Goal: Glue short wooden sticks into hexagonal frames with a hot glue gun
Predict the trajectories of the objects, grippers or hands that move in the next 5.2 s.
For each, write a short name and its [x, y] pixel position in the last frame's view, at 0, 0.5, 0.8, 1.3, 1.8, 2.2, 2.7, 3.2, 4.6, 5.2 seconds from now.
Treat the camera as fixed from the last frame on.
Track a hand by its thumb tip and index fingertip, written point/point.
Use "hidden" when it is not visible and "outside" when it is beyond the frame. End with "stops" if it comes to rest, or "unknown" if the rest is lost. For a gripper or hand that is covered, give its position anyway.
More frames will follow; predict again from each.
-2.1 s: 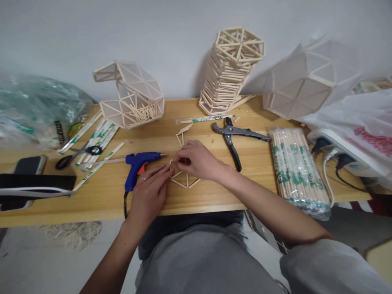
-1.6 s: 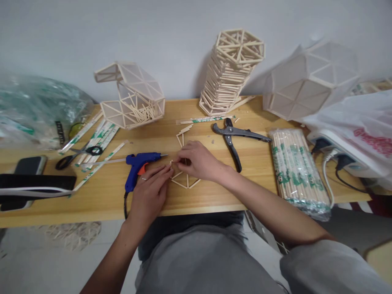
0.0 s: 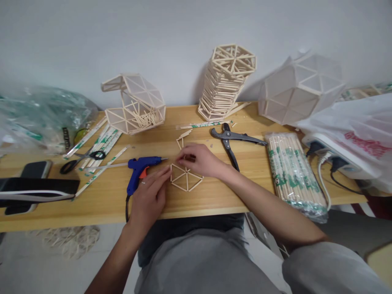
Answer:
blue hot glue gun: [141, 167] [140, 166] [136, 163] [124, 158] [129, 162] [139, 169] [142, 168] [140, 168] [155, 166] [128, 162]
short wooden stick: hidden [187, 148] [186, 145] [178, 158] [177, 159] [176, 160] [175, 161] [176, 160] [182, 156] [176, 160]
left hand: [162, 182]/[173, 173] [143, 170]/[133, 173] [134, 170]/[126, 173] [134, 164]/[130, 170] [141, 169]/[133, 166] [142, 174]/[139, 174] [145, 173]/[141, 173] [144, 172]/[141, 173] [157, 171]/[152, 169] [131, 165]/[125, 177]
right hand: [180, 159]/[175, 161] [190, 146]/[185, 148] [190, 145]/[189, 146] [175, 158]/[174, 161] [179, 159]/[174, 158] [179, 158]/[175, 159] [178, 158]/[174, 159] [183, 159]/[176, 158] [193, 156]/[180, 150] [185, 158]/[178, 160]

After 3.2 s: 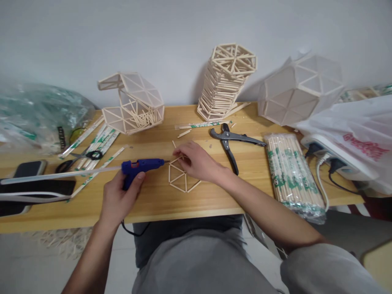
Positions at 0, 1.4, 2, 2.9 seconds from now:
blue hot glue gun: [138, 168] [153, 166] [126, 162] [128, 164]
left hand: [142, 173]/[139, 174] [155, 172]/[150, 169] [129, 165]/[123, 178] [166, 186]/[175, 174]
right hand: [182, 159]/[174, 158] [192, 156]/[179, 150] [184, 158]/[177, 161] [173, 165]/[173, 166]

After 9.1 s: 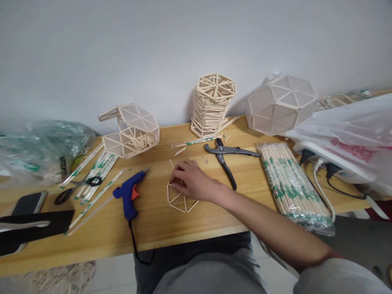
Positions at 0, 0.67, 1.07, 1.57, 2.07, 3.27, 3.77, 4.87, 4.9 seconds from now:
right hand: [171, 185]/[171, 183] [171, 185]/[171, 183] [171, 185]/[171, 183] [171, 184]/[171, 182] [171, 184]/[171, 183] [171, 184]/[171, 180] [171, 185]/[173, 180] [183, 176]/[173, 180] [183, 176]/[172, 181]

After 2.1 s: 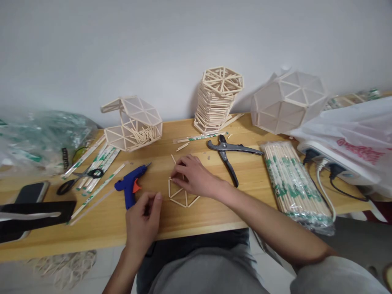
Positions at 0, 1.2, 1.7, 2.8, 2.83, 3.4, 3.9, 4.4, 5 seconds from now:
blue hot glue gun: [130, 181] [130, 181] [130, 181] [130, 181] [130, 181] [130, 181] [141, 185] [148, 206] [162, 200]
left hand: [159, 194]/[159, 205] [167, 196]/[170, 193] [166, 196]/[171, 193] [167, 195]/[170, 192] [167, 196]/[170, 192] [137, 190]/[125, 201] [137, 202]/[128, 194] [159, 211]/[154, 208] [168, 205]/[163, 199]
right hand: [173, 179]/[172, 177] [173, 179]/[173, 175] [173, 180]/[175, 175] [185, 172]/[174, 175] [185, 172]/[174, 176] [190, 150]/[182, 150] [188, 146]/[184, 155] [185, 151]/[183, 159] [184, 152]/[182, 160]

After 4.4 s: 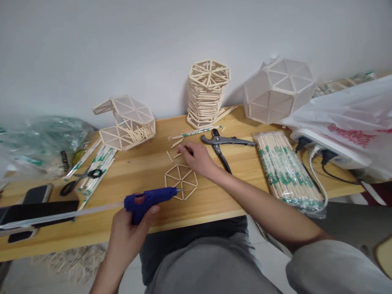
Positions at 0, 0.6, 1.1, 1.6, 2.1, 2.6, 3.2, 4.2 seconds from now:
blue hot glue gun: [145, 201] [159, 195] [162, 190] [162, 189] [162, 189] [157, 189] [160, 189] [160, 189]
left hand: [155, 205]/[152, 202] [164, 199]/[161, 194] [165, 194]/[159, 194] [164, 194]/[157, 200] [164, 193]/[157, 198] [162, 192]/[158, 191] [165, 194]/[160, 196] [167, 193]/[162, 190]

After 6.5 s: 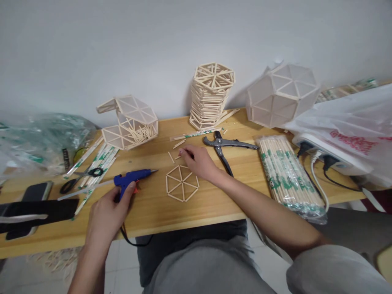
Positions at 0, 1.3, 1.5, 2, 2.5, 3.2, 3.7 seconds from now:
blue hot glue gun: [130, 180] [129, 174] [128, 174] [123, 173] [128, 172] stops
left hand: [133, 183]/[129, 198] [132, 178]/[133, 188] [130, 179]/[132, 187] [126, 178]/[128, 187] [132, 175]/[133, 185] [110, 181]/[112, 187] [110, 183]/[113, 188]
right hand: [180, 151]/[180, 159] [182, 150]/[179, 150] [182, 151]/[179, 149] [185, 148]/[180, 148] [192, 155]/[191, 162] [219, 163]/[222, 159] [224, 160]/[222, 155]

